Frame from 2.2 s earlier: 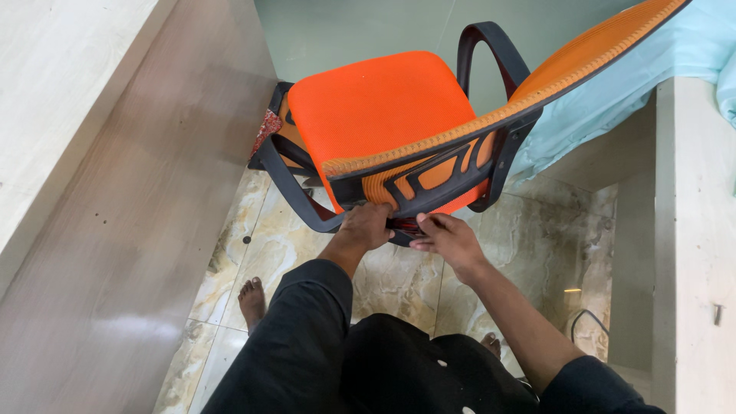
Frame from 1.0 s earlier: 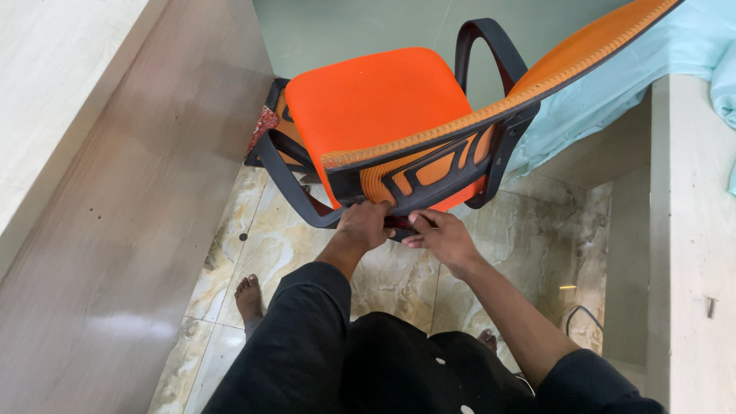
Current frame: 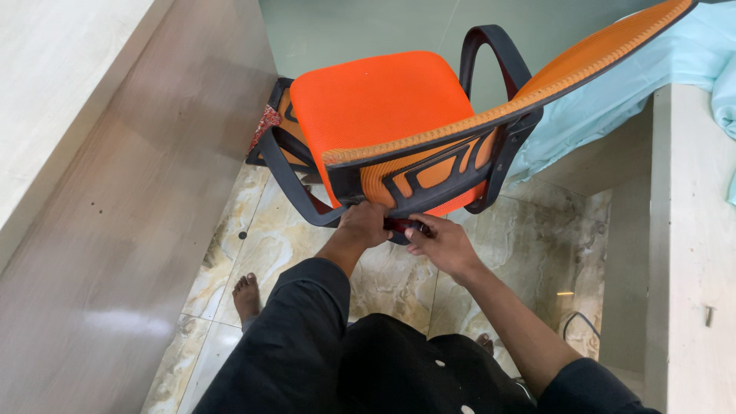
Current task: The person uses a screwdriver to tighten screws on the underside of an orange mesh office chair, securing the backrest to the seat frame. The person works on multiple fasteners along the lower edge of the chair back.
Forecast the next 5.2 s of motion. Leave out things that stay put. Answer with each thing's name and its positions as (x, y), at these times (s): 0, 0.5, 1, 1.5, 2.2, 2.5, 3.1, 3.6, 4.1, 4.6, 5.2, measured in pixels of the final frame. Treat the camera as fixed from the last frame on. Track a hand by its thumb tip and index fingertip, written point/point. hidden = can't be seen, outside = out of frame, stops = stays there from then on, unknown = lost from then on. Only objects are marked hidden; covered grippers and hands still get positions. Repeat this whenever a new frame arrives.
right hand: (409, 235)/(410, 222) (412, 230)/(411, 220) (407, 230)/(408, 217) (406, 237)/(402, 219) (410, 220)/(408, 215) (404, 230)/(397, 213) (408, 238)/(408, 215) (402, 232)/(407, 214) (404, 225)/(401, 226) (408, 222)/(403, 227) (400, 220)/(394, 222)

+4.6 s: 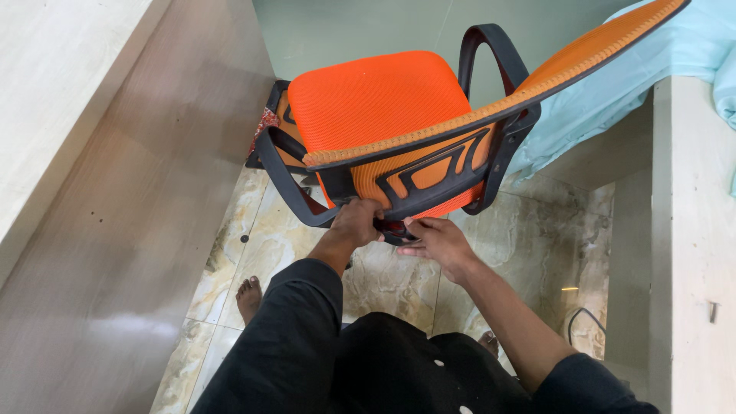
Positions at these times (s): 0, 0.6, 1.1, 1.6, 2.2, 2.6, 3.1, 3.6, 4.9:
right hand: (406, 221)/(402, 225) (398, 219)/(393, 221) (397, 222)/(394, 222) (404, 222)/(397, 223) (396, 246)/(393, 221) (400, 235)/(402, 227) stops

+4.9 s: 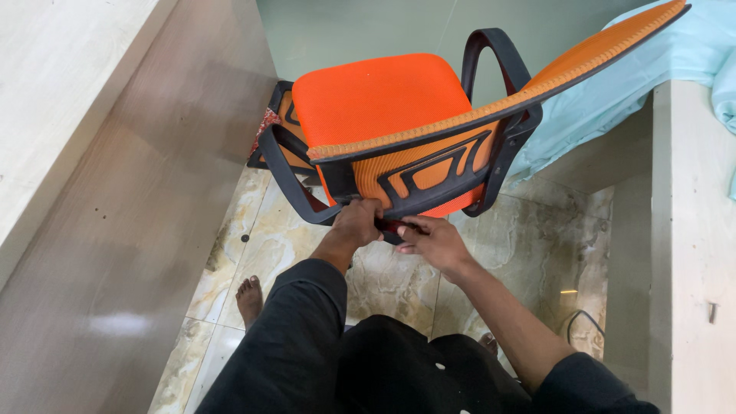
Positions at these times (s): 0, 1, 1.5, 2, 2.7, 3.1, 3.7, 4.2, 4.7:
right hand: (402, 232)/(401, 226) (395, 239)/(394, 222) (399, 239)/(397, 223) (396, 233)/(396, 214) (406, 224)/(404, 228) (403, 229)/(402, 226) (407, 209)/(398, 216) (408, 212)/(400, 218) (398, 224)/(403, 209)

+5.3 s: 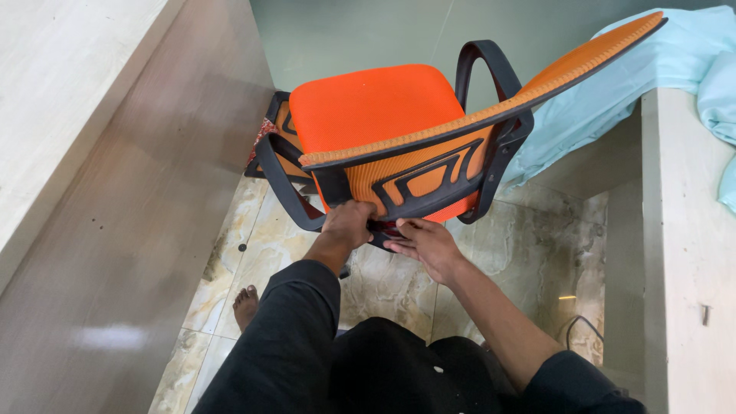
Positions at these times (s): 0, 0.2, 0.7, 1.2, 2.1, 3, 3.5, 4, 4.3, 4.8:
right hand: (399, 223)/(394, 224) (392, 241)/(394, 222) (392, 243)/(390, 217) (391, 248)/(387, 223) (394, 247)/(394, 224) (397, 240)/(390, 217) (395, 242)/(395, 219) (398, 226)/(394, 228) stops

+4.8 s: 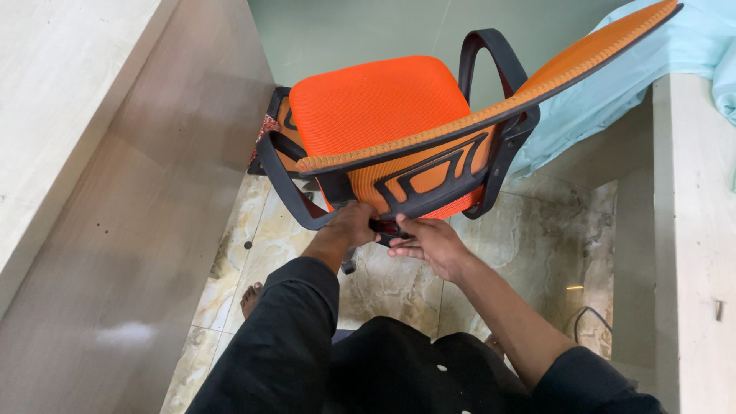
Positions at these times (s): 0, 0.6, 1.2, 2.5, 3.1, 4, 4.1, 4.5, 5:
left hand: (376, 241)/(376, 218) (377, 240)/(374, 218) (377, 242)/(373, 218) (375, 237)/(375, 218) (372, 232)/(377, 219) (375, 208)/(377, 215) (376, 209)/(371, 219) (380, 212)/(384, 221) (375, 207)/(381, 213)
right hand: (400, 218)/(393, 228) (402, 222)/(398, 227) (391, 230)/(392, 228) (383, 228)/(380, 232) (379, 225)/(376, 222) (393, 221)/(387, 229) (390, 228)/(387, 232) (392, 218)/(384, 244) (392, 212)/(391, 229)

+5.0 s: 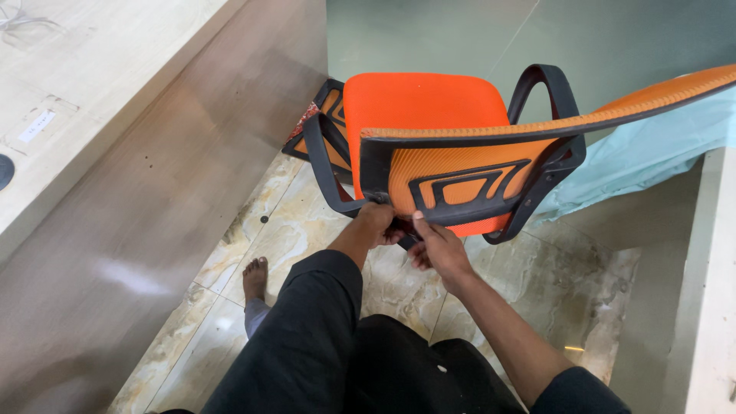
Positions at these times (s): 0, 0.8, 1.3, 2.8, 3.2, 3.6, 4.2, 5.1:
right hand: (417, 217)/(411, 233) (391, 241)/(401, 215) (399, 238)/(403, 223) (402, 230)/(401, 226) (412, 220)/(399, 237) (420, 213)/(405, 231) (421, 212)/(409, 234) (402, 225)/(408, 217)

